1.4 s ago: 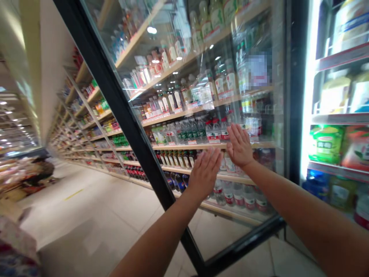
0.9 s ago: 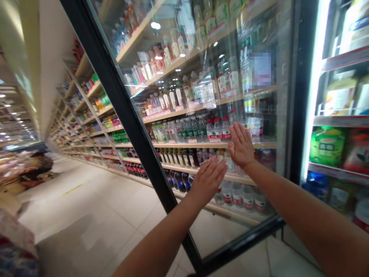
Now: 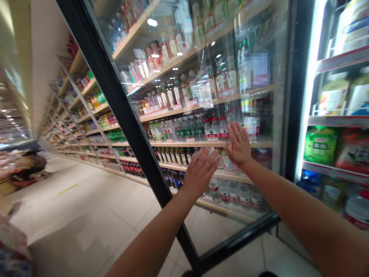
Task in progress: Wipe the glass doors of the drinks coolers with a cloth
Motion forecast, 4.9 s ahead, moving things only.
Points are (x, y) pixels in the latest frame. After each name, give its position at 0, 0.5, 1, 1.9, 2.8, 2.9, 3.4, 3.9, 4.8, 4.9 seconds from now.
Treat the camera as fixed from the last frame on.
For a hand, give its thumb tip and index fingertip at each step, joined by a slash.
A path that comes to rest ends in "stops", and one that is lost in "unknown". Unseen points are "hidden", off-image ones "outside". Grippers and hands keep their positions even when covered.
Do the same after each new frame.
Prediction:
small crumpled white cloth: (208, 156) (204, 146) (216, 142) (218, 143) (212, 139) (209, 121) (209, 121) (211, 115) (217, 118) (211, 144)
left hand: (212, 168)/(221, 159) (210, 162)/(219, 151) (211, 152)/(215, 144) (203, 167)/(191, 154) stops
right hand: (227, 142)/(228, 125) (227, 142)/(228, 125) (225, 154)/(221, 136) (222, 150)/(213, 140) (216, 146)/(208, 133) (216, 134)/(209, 120) (216, 136)/(205, 125) (215, 131)/(207, 118) (220, 134)/(216, 118) (216, 148)/(208, 137)

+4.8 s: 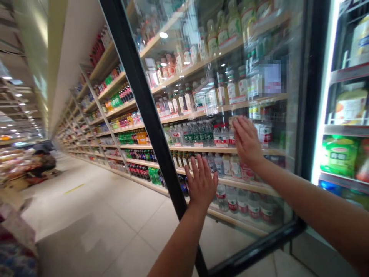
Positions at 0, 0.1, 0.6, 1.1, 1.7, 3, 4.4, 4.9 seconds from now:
small crumpled white cloth: (234, 123) (227, 148) (218, 160) (220, 153) (230, 118) (265, 121) (267, 111) (230, 116)
right hand: (235, 138)/(233, 123) (231, 152)/(225, 141) (227, 162)/(216, 155) (229, 156)/(219, 147) (232, 134)/(226, 120) (262, 130)/(263, 119) (263, 122)/(264, 109) (231, 133)/(226, 120)

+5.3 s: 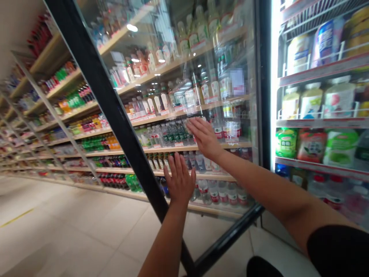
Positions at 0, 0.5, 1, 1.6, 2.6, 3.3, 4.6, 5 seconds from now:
small crumpled white cloth: (190, 125) (203, 116) (216, 122) (247, 137) (218, 140) (194, 127) (178, 140) (176, 132)
left hand: (193, 168)/(182, 157) (193, 168)/(182, 156) (193, 169)/(182, 156) (192, 168)/(183, 156) (192, 168)/(182, 157) (191, 169)/(181, 157) (186, 148)/(188, 136) (186, 141)/(188, 125)
right hand: (196, 138)/(185, 129) (206, 129)/(198, 118) (218, 135)/(213, 124) (246, 138)/(246, 129) (218, 144)/(215, 132) (196, 138)/(191, 125) (212, 157)/(214, 143) (211, 157)/(212, 143)

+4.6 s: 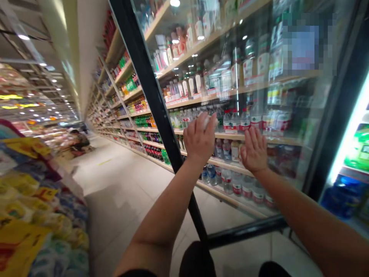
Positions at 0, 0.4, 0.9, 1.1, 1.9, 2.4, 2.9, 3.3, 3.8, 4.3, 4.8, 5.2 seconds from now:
small crumpled white cloth: (206, 122) (206, 113) (206, 114) (227, 145) (224, 144) (229, 150) (218, 136) (216, 131) (236, 106) (227, 111) (242, 113) (252, 101)
left hand: (214, 133)/(218, 119) (215, 124)/(220, 108) (215, 129)/(221, 111) (226, 150)/(236, 135) (219, 150)/(234, 136) (223, 153)/(236, 143) (220, 151)/(231, 138) (212, 141)/(222, 131) (216, 142)/(220, 127) (219, 158)/(216, 143) (218, 155)/(214, 141) (217, 156)/(214, 141)
right hand: (242, 147)/(247, 132) (241, 147)/(244, 131) (241, 146)/(242, 131) (240, 146)/(242, 131) (242, 147)/(244, 131) (242, 147)/(246, 131) (242, 147)/(246, 131) (233, 144)/(232, 128) (236, 121)/(235, 114) (234, 127)/(227, 110) (243, 126)/(238, 112) (252, 116)/(249, 101)

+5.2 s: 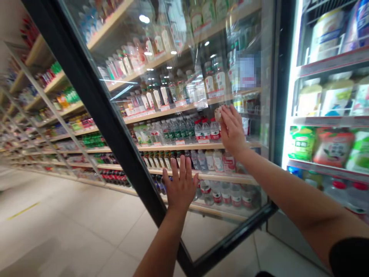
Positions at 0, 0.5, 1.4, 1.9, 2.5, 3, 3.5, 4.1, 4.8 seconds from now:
small crumpled white cloth: (220, 115) (235, 123) (262, 126) (267, 126) (254, 140) (243, 152) (228, 163) (207, 155) (200, 153)
right hand: (223, 128)/(218, 115) (235, 135)/(233, 121) (260, 131)/(263, 124) (263, 129)/(261, 123) unknown

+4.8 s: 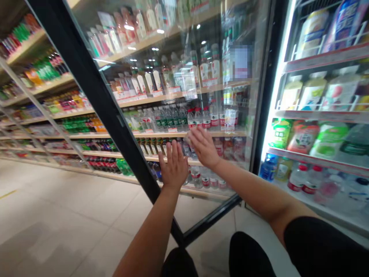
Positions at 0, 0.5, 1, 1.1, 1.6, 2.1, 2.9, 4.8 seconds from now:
small crumpled white cloth: (191, 138) (188, 148) (190, 149) (187, 145) (189, 132) (202, 95) (199, 117) (168, 25)
left hand: (185, 158)/(180, 143) (186, 158)/(180, 144) (185, 157)/(180, 143) (185, 157)/(179, 143) (185, 157)/(179, 143) (185, 157)/(179, 143) (186, 157)/(180, 143) (157, 75)/(141, 16)
right hand: (196, 144)/(187, 135) (193, 153)/(184, 147) (195, 156)/(184, 151) (194, 152)/(183, 147) (196, 141)/(185, 133) (204, 107)/(201, 90) (204, 127)/(195, 120) (184, 36)/(165, 23)

